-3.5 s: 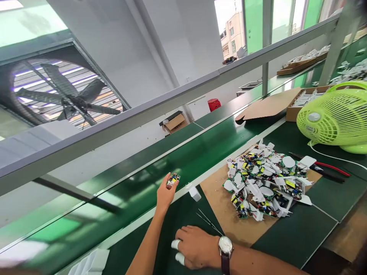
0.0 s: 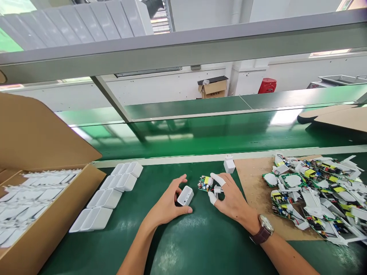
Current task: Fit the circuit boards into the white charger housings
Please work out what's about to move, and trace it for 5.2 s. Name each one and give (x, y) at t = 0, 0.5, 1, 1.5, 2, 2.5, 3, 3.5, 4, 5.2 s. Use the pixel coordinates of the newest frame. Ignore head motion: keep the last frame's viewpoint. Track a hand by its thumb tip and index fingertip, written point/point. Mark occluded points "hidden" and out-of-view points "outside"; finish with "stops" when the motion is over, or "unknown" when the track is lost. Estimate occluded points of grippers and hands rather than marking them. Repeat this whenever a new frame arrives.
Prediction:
circuit board with white plug cap: (205, 184) (199, 192) (199, 193) (198, 192) (199, 197) hidden hidden hidden hidden hidden
white charger housing: (185, 196) (187, 191) (189, 193) (189, 192) (195, 194) (196, 195) (198, 194) (195, 194) (198, 193) (207, 198)
left hand: (192, 207)/(188, 178) (191, 195)/(191, 181) (193, 196)/(194, 183) (194, 197)/(194, 183) (199, 200)/(200, 184) (195, 196)/(191, 175) (198, 203)/(190, 175) (195, 198)/(194, 179) (204, 207)/(190, 175) (200, 201)/(204, 199)
right hand: (215, 191)/(209, 174) (210, 203)/(201, 185) (209, 203)/(200, 184) (210, 202)/(201, 183) (206, 204)/(199, 186) (206, 200)/(196, 193) (209, 200)/(197, 194) (204, 201)/(199, 192) (205, 190)/(200, 187) (201, 210)/(202, 176)

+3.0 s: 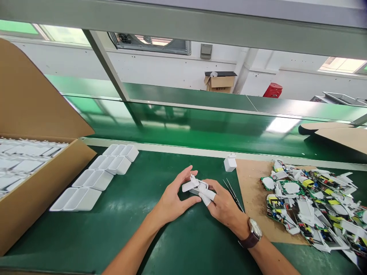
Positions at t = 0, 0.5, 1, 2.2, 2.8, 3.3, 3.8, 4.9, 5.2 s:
white charger housing: (200, 189) (196, 189) (201, 187) (206, 193) (204, 193) (205, 175) (224, 162) stops
left hand: (197, 197)/(191, 167) (194, 192)/(194, 173) (202, 202)/(193, 168) (199, 196)/(204, 194) (203, 200)/(206, 197) (207, 182)/(204, 176) (227, 166)/(224, 160) (107, 189)/(79, 182) (108, 198)/(87, 184)
right hand: (207, 195)/(197, 188) (203, 196)/(199, 186) (207, 185)/(200, 181) (197, 203)/(203, 170) (200, 207)/(202, 172) (220, 186)/(220, 165) (229, 179)/(229, 163) (220, 187)/(226, 175) (219, 188)/(224, 177)

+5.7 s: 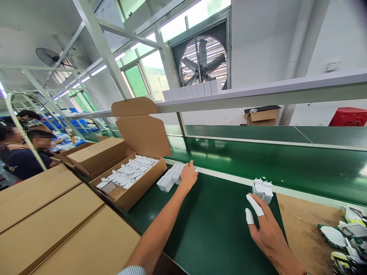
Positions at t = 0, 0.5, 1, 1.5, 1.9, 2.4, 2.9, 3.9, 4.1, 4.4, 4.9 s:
white charger housing: hidden hidden (188, 181) (203, 182) (237, 192) (221, 199) (215, 197) (215, 198) (219, 203) (221, 201) (221, 201)
circuit board with white plug cap: hidden hidden hidden hidden hidden hidden (236, 216) (233, 201) (234, 197) (232, 199) (230, 200)
right hand: (251, 212)/(249, 197) (248, 213)/(248, 197) (250, 212)/(249, 196) (249, 216)/(243, 196) (309, 223)/(299, 210) outside (245, 212)/(238, 207) (243, 212)/(237, 192) (242, 211)/(241, 190) (239, 213)/(235, 195) (238, 216)/(234, 194)

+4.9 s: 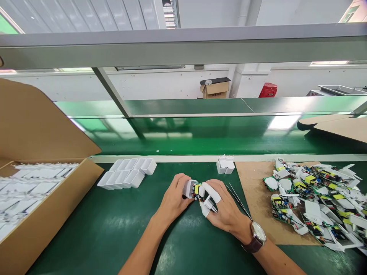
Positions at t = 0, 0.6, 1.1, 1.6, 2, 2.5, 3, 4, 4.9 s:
white charger housing: (189, 189) (190, 190) (190, 190) (190, 190) (191, 190) (191, 190) (191, 190) (198, 192) (200, 192)
left hand: (192, 193)/(191, 182) (193, 193)/(192, 183) (194, 194)/(193, 183) (195, 194)/(193, 183) (194, 192)/(193, 182) (195, 193)/(194, 182) (194, 192)/(195, 182) (202, 198)/(204, 187) (194, 185)/(185, 168)
right hand: (208, 202)/(202, 185) (208, 202)/(203, 183) (208, 202)/(203, 183) (208, 201)/(203, 181) (208, 201)/(203, 181) (209, 201)/(206, 179) (209, 201)/(205, 181) (204, 202)/(206, 179) (207, 196)/(198, 191)

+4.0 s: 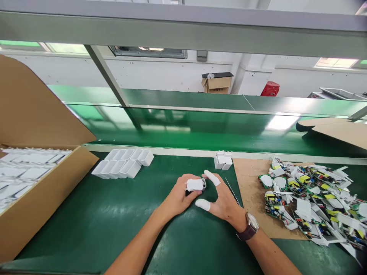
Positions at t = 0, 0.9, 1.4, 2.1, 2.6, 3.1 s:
left hand: (199, 192)/(201, 181) (191, 179)/(183, 161) (188, 176)/(186, 166) (187, 176)/(185, 167) (201, 191)/(190, 166) (203, 194)/(196, 171)
right hand: (200, 195)/(204, 174) (204, 190)/(194, 184) (203, 190)/(196, 182) (202, 190)/(199, 184) (203, 185)/(199, 179) (204, 181)/(197, 183)

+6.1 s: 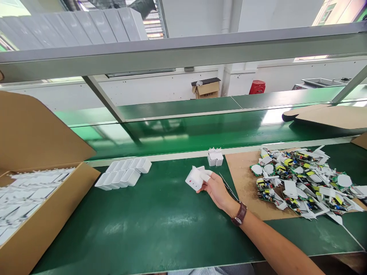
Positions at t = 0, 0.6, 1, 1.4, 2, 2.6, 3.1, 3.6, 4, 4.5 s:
white charger housing: (195, 180) (194, 181) (195, 186) (194, 185) (192, 163) (206, 159) stops
white charger housing: hidden hidden hidden hidden hidden hidden hidden (178, 167) (187, 178) (185, 178)
right hand: (199, 175)/(197, 174) (192, 196)/(198, 168) (191, 198)/(195, 168) (191, 198)/(196, 168) (192, 196)/(190, 185) (191, 193)/(190, 191) (195, 193)/(189, 192) (193, 195)/(188, 192) (226, 187)/(221, 178) (276, 166)/(270, 164)

